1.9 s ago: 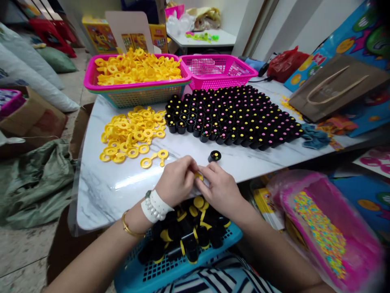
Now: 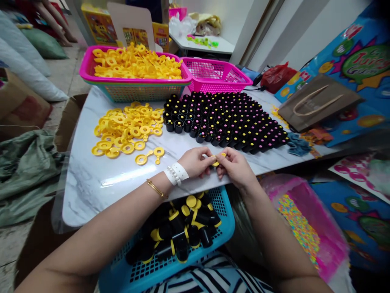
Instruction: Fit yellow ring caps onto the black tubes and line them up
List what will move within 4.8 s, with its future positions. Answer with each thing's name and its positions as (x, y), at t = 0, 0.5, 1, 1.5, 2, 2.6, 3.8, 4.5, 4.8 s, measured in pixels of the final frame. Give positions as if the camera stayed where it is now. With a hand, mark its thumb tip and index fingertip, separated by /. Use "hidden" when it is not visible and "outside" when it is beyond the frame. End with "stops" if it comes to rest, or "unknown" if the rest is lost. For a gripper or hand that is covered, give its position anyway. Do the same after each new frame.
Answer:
yellow ring cap: (218, 160) (215, 161) (213, 170) hidden hidden hidden hidden hidden hidden
black tube: (208, 162) (208, 163) (211, 174) hidden hidden hidden hidden hidden hidden
yellow ring cap: (158, 152) (158, 152) (158, 152) (164, 157) (170, 162) (166, 170) (189, 187) (173, 173) (177, 175)
black tube: (200, 137) (200, 137) (200, 137) (200, 137) (194, 148) (156, 145) (176, 172) (174, 176) (176, 176)
left hand: (218, 159)/(215, 163) (215, 167)/(218, 157) (216, 177)/(214, 172) (176, 158)/(171, 151) (180, 163)/(180, 147) (162, 152)/(162, 143) (178, 178)/(180, 169) (182, 180)/(180, 177) (183, 180)/(181, 176)
right hand: (215, 154)/(220, 159) (223, 153)/(222, 160) (211, 167)/(216, 169) (205, 148)/(208, 143) (195, 151)/(196, 142) (177, 174)/(168, 169) (195, 188)/(193, 190) (175, 169)/(184, 168) (177, 170)/(188, 170)

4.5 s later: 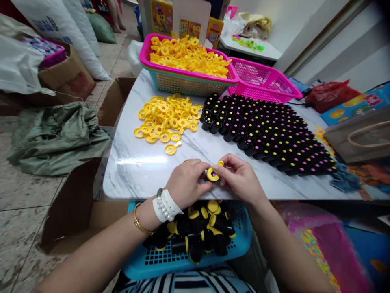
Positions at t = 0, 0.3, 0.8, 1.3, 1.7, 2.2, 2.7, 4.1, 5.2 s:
yellow ring cap: (171, 150) (171, 150) (171, 150) (171, 150) (171, 150) (171, 150) (171, 150) (203, 163) (217, 180)
left hand: (213, 182)/(211, 178) (215, 182)/(212, 177) (214, 182)/(212, 178) (214, 183)/(213, 176) (217, 185)/(214, 172) (216, 183)/(215, 171) (211, 184)/(207, 173) (211, 155)/(209, 158) (203, 173)/(206, 163)
right hand: (213, 169)/(219, 170) (216, 170)/(224, 173) (216, 168)/(223, 171) (213, 167)/(220, 170) (213, 168)/(219, 171) (218, 163)/(219, 170) (211, 171)/(210, 172) (214, 169)/(211, 163) (223, 176)/(224, 177)

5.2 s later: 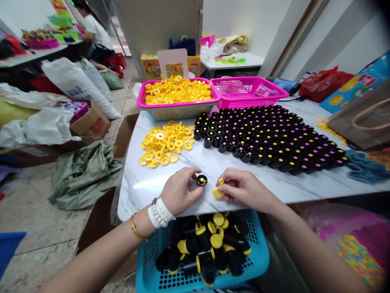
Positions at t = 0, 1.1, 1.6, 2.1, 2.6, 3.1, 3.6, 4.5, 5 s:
yellow ring cap: (218, 192) (208, 182) (208, 180) (208, 183) (210, 189) (208, 188) (210, 227) hidden hidden
black tube: (201, 181) (200, 184) (200, 181) (201, 189) (206, 195) (205, 194) (209, 242) hidden hidden
yellow ring cap: hidden hidden hidden hidden hidden hidden (172, 157) (181, 179) (197, 200)
left hand: (201, 188)/(202, 178) (204, 189)/(206, 185) (205, 180)/(207, 182) (208, 192)/(209, 185) (211, 194)/(207, 191) (210, 192)/(204, 187) (178, 171)/(176, 168) (188, 197)/(187, 183) (181, 199)/(179, 188)
right hand: (218, 188)/(219, 189) (204, 174)/(210, 178) (205, 174)/(210, 178) (207, 172)/(208, 181) (202, 184)/(207, 186) (205, 184)/(204, 186) (216, 240)/(212, 217) (188, 194)/(186, 188) (208, 222)/(195, 202)

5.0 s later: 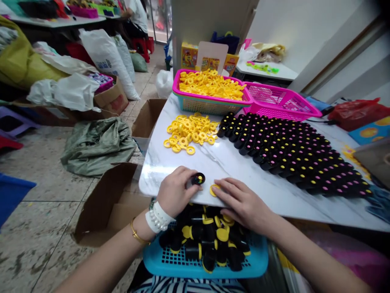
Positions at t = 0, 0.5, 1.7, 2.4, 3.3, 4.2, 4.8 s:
yellow ring cap: (214, 190) (218, 184) (218, 185) (222, 226) hidden hidden hidden
black tube: (197, 179) (211, 185) (212, 188) hidden hidden hidden hidden
yellow ring cap: (190, 151) (190, 151) (190, 151) (190, 151) (238, 173) (226, 177) (226, 177)
black tube: hidden hidden hidden hidden (222, 129) (219, 177) (220, 178)
left hand: (199, 185)/(199, 174) (217, 189)/(218, 181) (221, 192)/(219, 185) (224, 210)/(221, 195) (226, 134)/(221, 125) (228, 185)/(227, 179) (232, 185)/(227, 179)
right hand: (222, 213)/(212, 191) (221, 182)/(218, 179) (224, 181)/(220, 177) (231, 210)/(224, 203) (249, 169)/(242, 167) (229, 175)/(224, 170) (227, 173)/(223, 171)

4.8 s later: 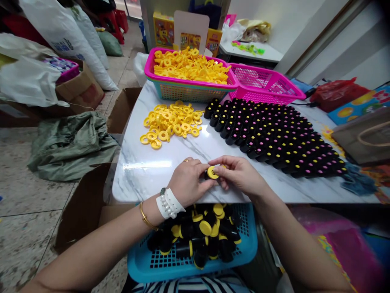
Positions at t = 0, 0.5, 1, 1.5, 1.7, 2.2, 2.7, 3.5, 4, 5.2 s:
black tube: (206, 174) (206, 174) (206, 173) (210, 182) (207, 182) (222, 218) hidden hidden hidden hidden
yellow ring cap: hidden hidden hidden hidden hidden (159, 145) (235, 161) (220, 164) (200, 166) (199, 170)
black tube: hidden hidden hidden hidden hidden hidden hidden (200, 164) (193, 167) (194, 172)
yellow ring cap: hidden hidden hidden hidden hidden (169, 151) (228, 176) (219, 171) hidden hidden
left hand: (218, 181)/(214, 174) (217, 171)/(216, 173) (220, 180)/(215, 169) (214, 180)/(212, 172) (212, 184)/(213, 175) (168, 160)/(168, 158) (231, 154)/(229, 148) (201, 167)/(201, 160) (201, 173)/(203, 167) (200, 174)/(201, 169)
right hand: (212, 169)/(209, 166) (213, 167)/(216, 169) (215, 169)/(218, 169) (214, 171)/(212, 166) (209, 170)/(208, 169) (223, 234)/(212, 220) (236, 159)/(232, 162) (228, 166)/(220, 157) (199, 162)/(199, 162) (197, 165)/(201, 162)

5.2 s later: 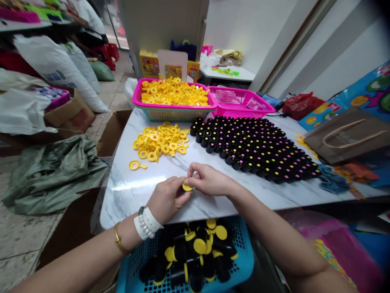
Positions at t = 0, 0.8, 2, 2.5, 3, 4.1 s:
yellow ring cap: (188, 186) (205, 205) hidden hidden hidden hidden
black tube: (183, 189) (205, 214) hidden hidden hidden hidden
yellow ring cap: hidden (205, 172) (205, 181) (204, 168) (206, 177) (200, 180)
black tube: hidden hidden (194, 160) (197, 164) (196, 179) (194, 180)
left hand: (189, 189)/(190, 185) (188, 194)/(197, 191) (195, 163)/(198, 154) (199, 170)/(201, 159) (199, 185)/(201, 177) (199, 178)/(202, 175)
right hand: (185, 181)/(188, 178) (205, 217)/(202, 205) (205, 184)/(204, 177) (203, 171)/(203, 165) (208, 181)/(201, 169) (206, 193)/(198, 172)

